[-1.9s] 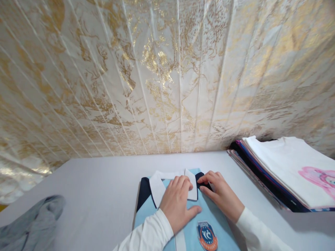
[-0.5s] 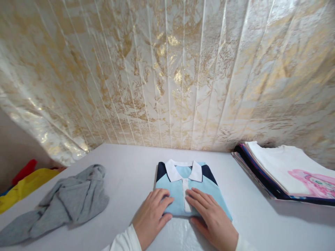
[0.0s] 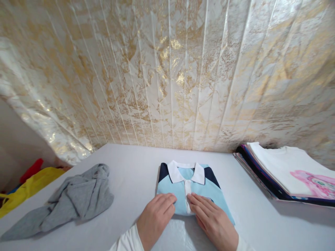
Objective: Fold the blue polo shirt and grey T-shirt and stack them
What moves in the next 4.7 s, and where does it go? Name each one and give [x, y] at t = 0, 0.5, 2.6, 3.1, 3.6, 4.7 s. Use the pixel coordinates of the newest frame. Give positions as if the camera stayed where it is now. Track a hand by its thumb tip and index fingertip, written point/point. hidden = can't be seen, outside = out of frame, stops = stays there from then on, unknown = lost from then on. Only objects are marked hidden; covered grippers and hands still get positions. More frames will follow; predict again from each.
light blue polo shirt: [191, 190] [190, 194] [187, 193] [188, 199] [185, 198] [192, 198]
right hand: [196, 212]/[188, 207] [197, 223]/[188, 207] [173, 163]/[169, 162] [165, 165]/[165, 168] [166, 163]/[165, 162] [214, 172]/[209, 169]

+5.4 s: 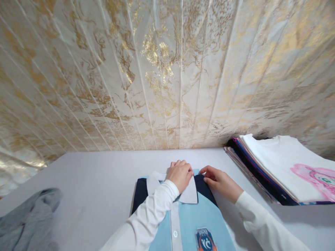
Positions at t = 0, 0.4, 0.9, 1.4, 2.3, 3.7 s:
light blue polo shirt: [181, 220] [181, 219] [182, 222] [181, 219] [181, 220] [179, 209]
left hand: [193, 172]/[192, 175] [195, 174]/[194, 176] [197, 191]/[192, 178] [183, 172]/[184, 178] stops
right hand: [204, 180]/[201, 176] [205, 180]/[200, 176] [206, 181]/[195, 171] [198, 181]/[194, 177] [195, 170]/[191, 171] [193, 178]/[191, 179]

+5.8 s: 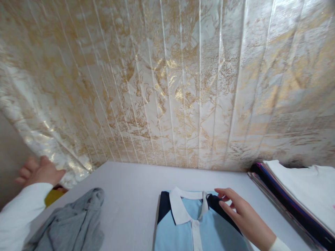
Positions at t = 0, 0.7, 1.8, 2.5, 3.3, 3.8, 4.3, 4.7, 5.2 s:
light blue polo shirt: [195, 227] [196, 224] [204, 232] [197, 229] [195, 228] [196, 238] [197, 241] stops
left hand: [84, 150]/[88, 155] [182, 189]/[183, 189] [206, 203]/[208, 185] outside/[233, 241] [190, 240]/[188, 206] [178, 230]/[177, 203] [188, 249]/[187, 216] outside outside
right hand: [218, 198]/[213, 191] [216, 197]/[209, 197] [224, 191]/[222, 192] [207, 184]/[209, 192] [209, 220]/[204, 194] [207, 243]/[202, 210] outside/[193, 227] [233, 248]/[224, 216] [243, 240]/[232, 212]

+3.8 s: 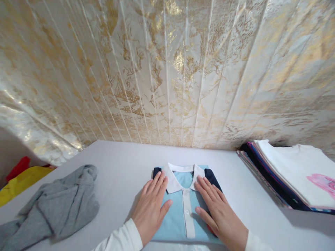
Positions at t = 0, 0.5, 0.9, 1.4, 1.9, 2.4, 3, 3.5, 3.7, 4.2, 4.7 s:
light blue polo shirt: [186, 206] [187, 208] [188, 209] [188, 207] [190, 208] [187, 208] [183, 201] [180, 197] [180, 196] stops
left hand: [170, 200]/[170, 178] [178, 214]/[179, 189] [191, 250]/[199, 226] [190, 249]/[198, 235] [174, 232]/[183, 210] [166, 237]/[168, 202] [157, 175]/[163, 162] [156, 174]/[163, 173] [159, 175]/[165, 174] [167, 172]/[168, 174] [170, 169]/[168, 173]
right hand: [196, 209]/[194, 183] [187, 232]/[184, 197] [218, 211]/[214, 188] [226, 205]/[219, 184] [217, 180]/[214, 174] [210, 189]/[207, 172] [174, 167]/[167, 163] [179, 176]/[175, 179] [178, 176]/[175, 179] [177, 172]/[174, 171] [176, 171]/[175, 171]

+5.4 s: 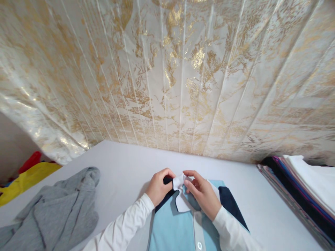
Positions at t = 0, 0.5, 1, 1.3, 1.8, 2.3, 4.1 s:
light blue polo shirt: [195, 222] [195, 222] [196, 231] [201, 239] [201, 242] [201, 242] outside
left hand: [177, 180]/[176, 182] [167, 178]/[176, 176] [174, 184]/[178, 170] [195, 234]/[192, 202] [188, 250]/[193, 214] [188, 216]/[174, 185] [166, 217]/[157, 205]
right hand: [185, 181]/[184, 175] [185, 190]/[183, 181] [213, 213]/[202, 193] outside/[205, 218] outside/[188, 221] [209, 218]/[209, 194] [232, 238]/[239, 230]

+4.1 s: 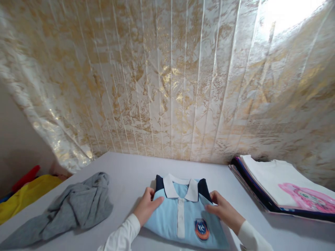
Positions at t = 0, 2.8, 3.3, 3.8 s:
light blue polo shirt: [182, 213] [262, 172] stops
grey T-shirt: [73, 208] [73, 208] [73, 208] [135, 214]
right hand: [204, 206]/[209, 202] [183, 221]/[178, 226] [181, 220]/[175, 225] unknown

